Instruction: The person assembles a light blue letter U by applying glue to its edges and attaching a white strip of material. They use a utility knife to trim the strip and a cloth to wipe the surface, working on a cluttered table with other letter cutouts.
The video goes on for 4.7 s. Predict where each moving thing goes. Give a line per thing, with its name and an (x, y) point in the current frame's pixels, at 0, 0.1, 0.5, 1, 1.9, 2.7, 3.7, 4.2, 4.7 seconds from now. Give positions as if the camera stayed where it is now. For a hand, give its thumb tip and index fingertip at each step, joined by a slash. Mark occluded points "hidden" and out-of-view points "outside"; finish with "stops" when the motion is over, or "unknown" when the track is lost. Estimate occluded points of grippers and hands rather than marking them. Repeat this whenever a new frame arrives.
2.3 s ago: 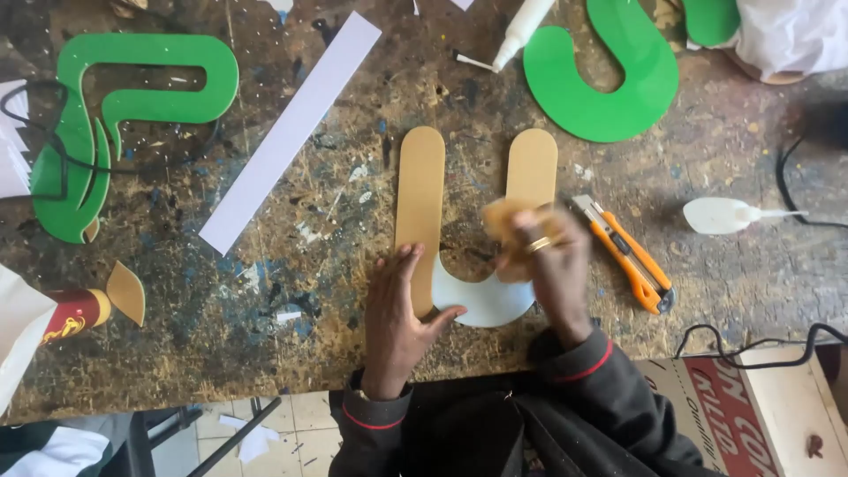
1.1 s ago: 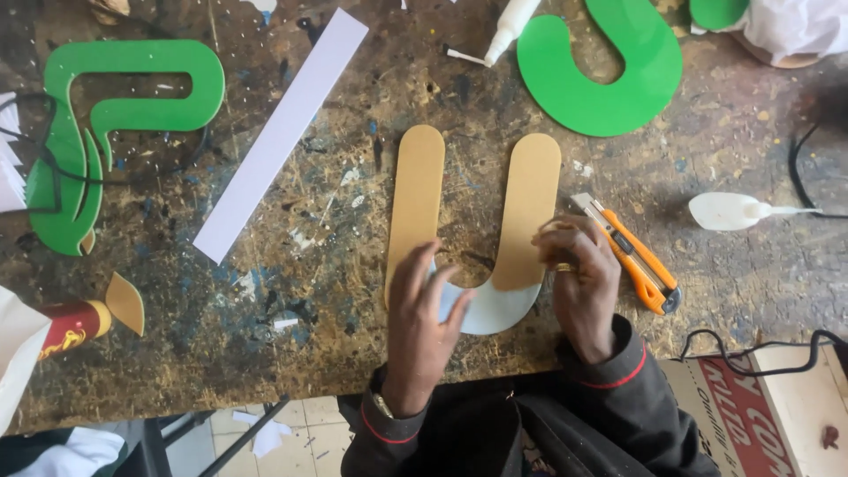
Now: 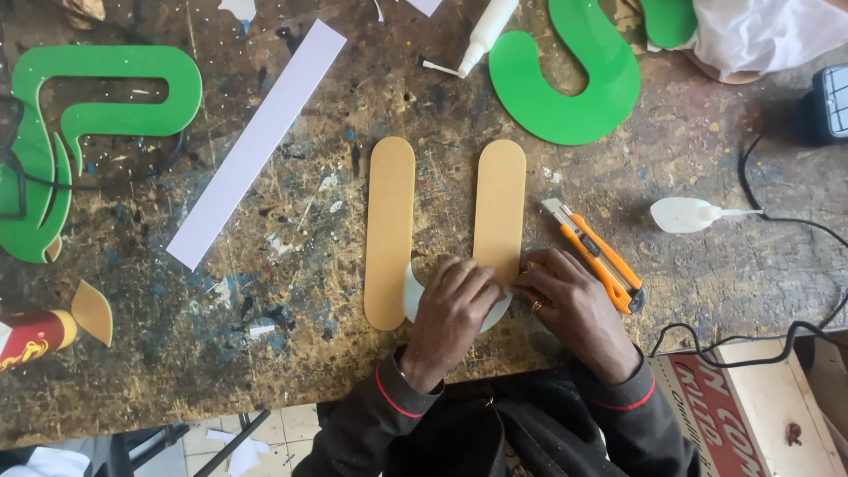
light blue letter U: (493, 310) (496, 309) (428, 316) (422, 317) (495, 310) (486, 318) (443, 302) (447, 290) (455, 293)
brown backing paper strip: (500, 212) (492, 211) (480, 213) (472, 218) (469, 216) (469, 217) (436, 237) (446, 235) (545, 176)
left hand: (500, 297)/(499, 290) (497, 295)/(498, 291) (508, 285)/(493, 282) (499, 282)/(493, 279) (499, 291)/(488, 283) (483, 278)/(480, 269) (459, 310)/(410, 260) (451, 313)/(446, 268) (453, 318)/(449, 272)
right hand: (513, 289)/(518, 284) (514, 288)/(517, 281) (508, 278)/(516, 273) (504, 284)/(517, 277) (501, 272)/(512, 267) (483, 276)/(504, 277) (457, 272)/(460, 274) (505, 194)/(506, 202) (661, 128)/(651, 146)

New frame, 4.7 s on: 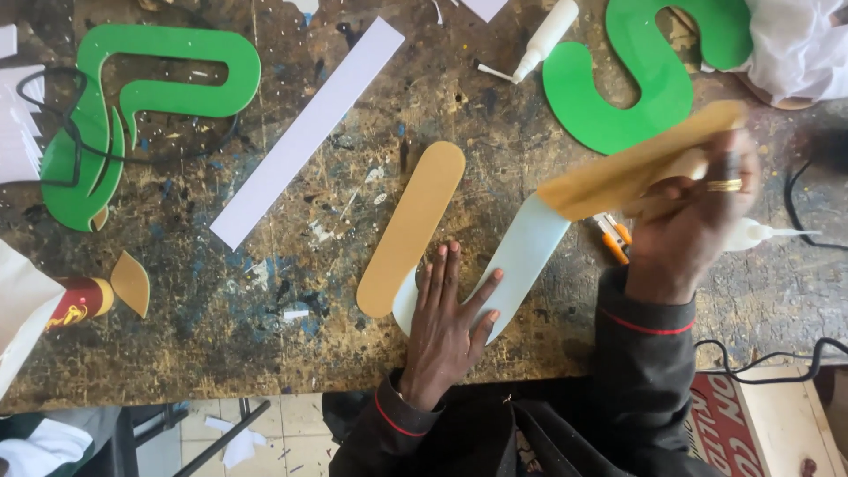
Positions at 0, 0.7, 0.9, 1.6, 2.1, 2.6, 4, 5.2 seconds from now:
light blue letter U: (504, 285) (497, 270) (497, 270) (431, 319) (429, 320) (429, 316) (476, 325) (483, 312)
brown backing paper strip: (636, 166) (434, 312) (501, 339) (427, 328) (390, 323) (387, 327) (403, 340) (416, 345)
brown backing paper strip: (411, 229) (411, 229) (411, 229) (411, 229) (408, 224) (416, 219) (438, 247) (438, 247)
orange utility knife: (615, 237) (615, 237) (615, 237) (615, 237) (615, 237) (615, 237) (504, 336) (481, 341)
left hand: (496, 311)/(497, 265) (438, 339)/(429, 283) (502, 332)/(509, 290) (354, 325)/(369, 339) (397, 309)/(392, 313) (400, 311)/(393, 312) (427, 330)/(403, 297) (446, 351)/(419, 296)
right hand: (730, 136)/(716, 154) (479, 327)/(483, 314) (516, 337)/(500, 272) (434, 318)/(430, 294) (438, 319)/(431, 301) (439, 317)/(434, 310) (510, 351)/(512, 328) (491, 354)/(480, 322)

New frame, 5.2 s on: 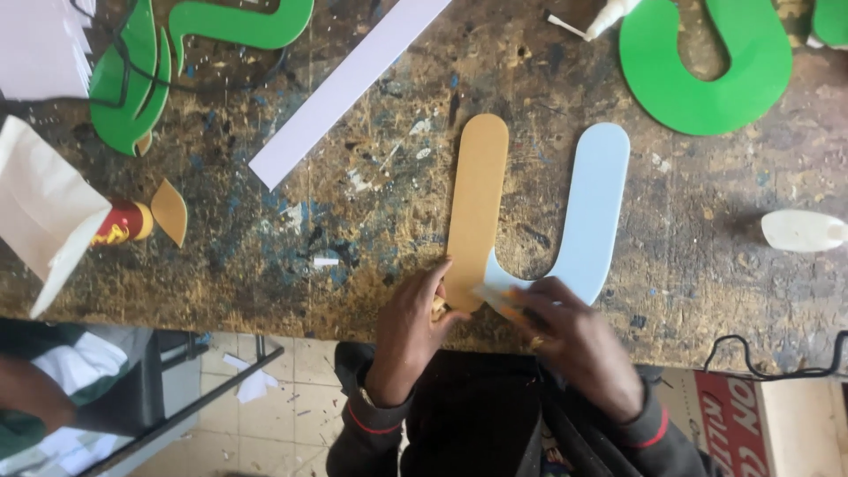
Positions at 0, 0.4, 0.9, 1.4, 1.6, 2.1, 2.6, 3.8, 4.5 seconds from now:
light blue letter U: (510, 284) (518, 286) (519, 284) (515, 301) (510, 297) (526, 296) (528, 294) (619, 269) (538, 314)
brown backing paper strip: (439, 307) (435, 307) (435, 306) (460, 320) (466, 312) (463, 313) (460, 314) hidden hidden
brown backing paper strip: (476, 212) (476, 212) (476, 212) (472, 211) (471, 210) (471, 210) (477, 209) (493, 202) (519, 182)
orange utility knife: (510, 309) (518, 312) (512, 309) (534, 298) (534, 299) (535, 298) (535, 294) (749, 249) (749, 249)
left hand: (467, 317)/(447, 259) (464, 317)/(444, 265) (466, 316)/(441, 265) (484, 308)/(466, 311) (478, 299)/(470, 304) (474, 298)/(468, 303) (478, 303)/(465, 304) (499, 325)/(512, 311) (525, 288)/(501, 247)
right hand: (515, 325)/(507, 291) (530, 329)/(523, 297) (523, 328)/(515, 294) (525, 314)/(527, 277) (527, 315)/(528, 279) (531, 313)/(532, 281) (531, 310)/(535, 284) (493, 279)/(500, 267) (514, 212)/(533, 224)

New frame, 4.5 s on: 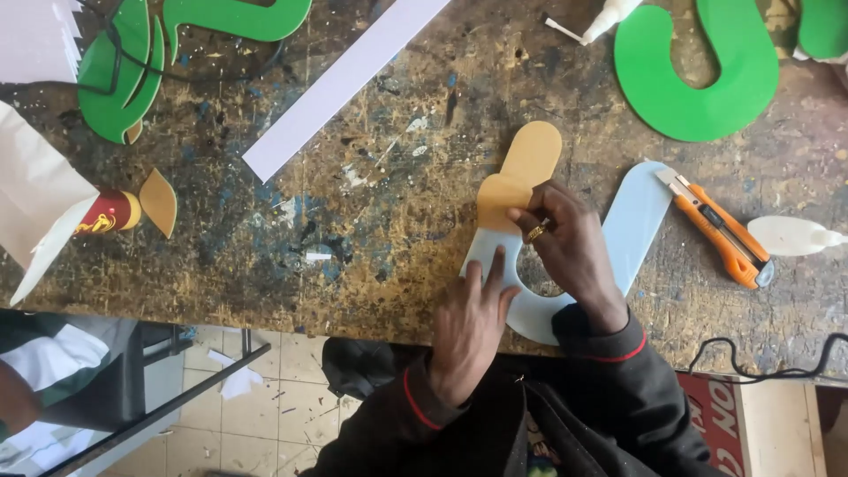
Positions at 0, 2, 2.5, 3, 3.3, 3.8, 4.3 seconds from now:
light blue letter U: (533, 313) (673, 375) (673, 375) (590, 288) (554, 289) (522, 259) (520, 244)
brown backing paper strip: (517, 183) (547, 341) (614, 260) (760, 142) outside stops
left hand: (518, 289)/(496, 247) (598, 354)/(562, 354) (615, 347)/(583, 243) (560, 329)/(584, 302) (559, 312)/(559, 244) outside (72, 39)/(26, 13)
right hand: (511, 212)/(529, 225) (610, 349)/(535, 276) (682, 216)/(642, 264) (820, 149)/(725, 101) (601, 231)/(584, 208) (536, 284)/(532, 267) (547, 271)/(535, 274)

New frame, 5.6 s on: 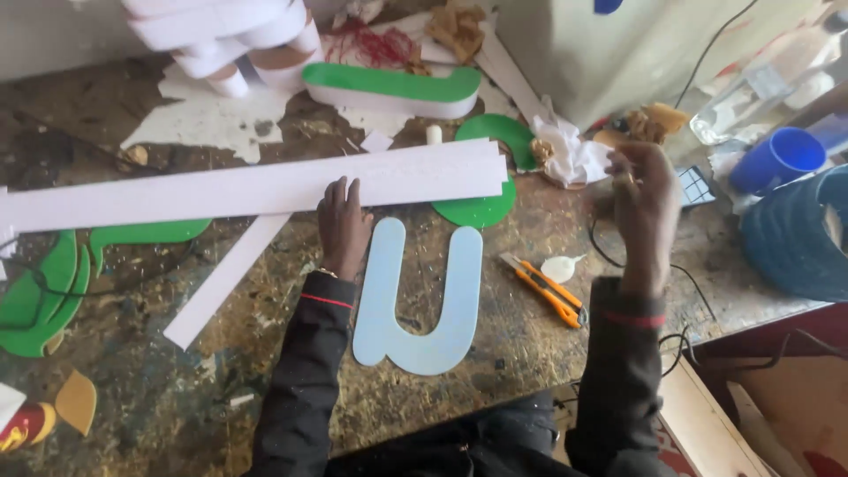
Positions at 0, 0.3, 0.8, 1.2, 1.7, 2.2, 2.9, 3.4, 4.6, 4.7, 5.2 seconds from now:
bunch of long white strips: (258, 189) (243, 197) (224, 174) (213, 136) (240, 164) stops
long white strip: hidden hidden hidden hidden (245, 201) (213, 210) (226, 220) (236, 219) (287, 202) (272, 200) (255, 201)
white cloth: (576, 155) (567, 145) (618, 114) (481, 242) (478, 265) (382, 210) (407, 205) (403, 205) (375, 234) (372, 254) (497, 311)
left hand: (371, 215)/(359, 180) (370, 205)/(359, 161) (353, 166)/(351, 133) (345, 138)/(340, 105) (361, 210)/(369, 178) (355, 234)/(352, 203) (340, 231)/(338, 200) (338, 234)/(337, 204) (367, 246)/(361, 217) (355, 248)/(351, 222) (312, 243)/(309, 209)
right hand: (607, 160)/(613, 153) (578, 177)/(583, 163) (649, 164)/(647, 166) (526, 253)/(517, 257) (527, 290)/(513, 274) (413, 217)/(409, 190) (408, 211)/(412, 198) (404, 219)/(410, 198) (379, 257)/(368, 224) (388, 273)/(371, 233) (479, 340)/(502, 307)

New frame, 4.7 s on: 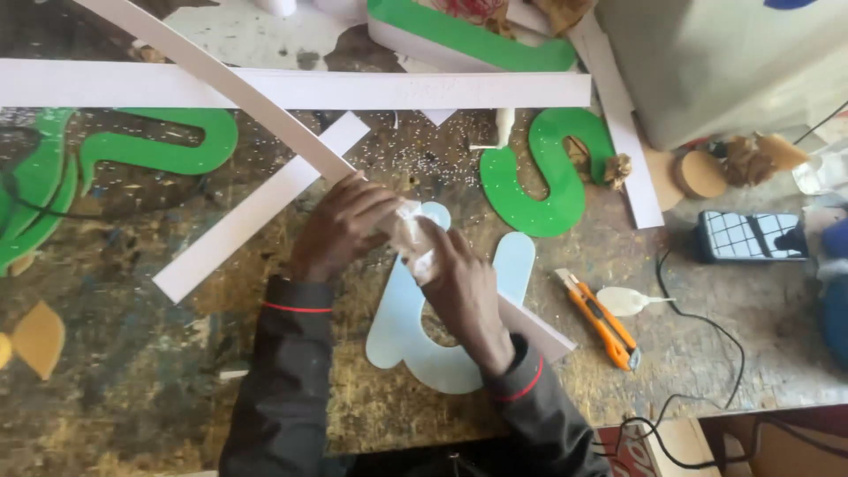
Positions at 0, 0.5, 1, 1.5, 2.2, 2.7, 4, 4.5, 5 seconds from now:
long white strip: (311, 148) (288, 143) (284, 138) (302, 160) (402, 250) (385, 277) (411, 255) (377, 237) (412, 281)
white cloth: (415, 238) (553, 342) (407, 232) (401, 234) (385, 221) (281, 140) (341, 197) (479, 372) (266, 108)
left hand: (395, 226)/(397, 195) (343, 207)/(350, 168) (378, 222)/(396, 191) (458, 294)/(488, 253) (387, 213)/(419, 201) (269, 129)/(294, 119) (350, 219)/(353, 182) (483, 366)/(519, 354) (241, 126)/(271, 103)
right hand: (428, 264)/(421, 214) (525, 371)/(556, 336) (413, 255)/(432, 229) (457, 320)/(474, 281) (540, 400)/(526, 403) outside/(571, 460) (457, 363)/(479, 309) (471, 388)/(494, 333) (542, 471)/(560, 400)

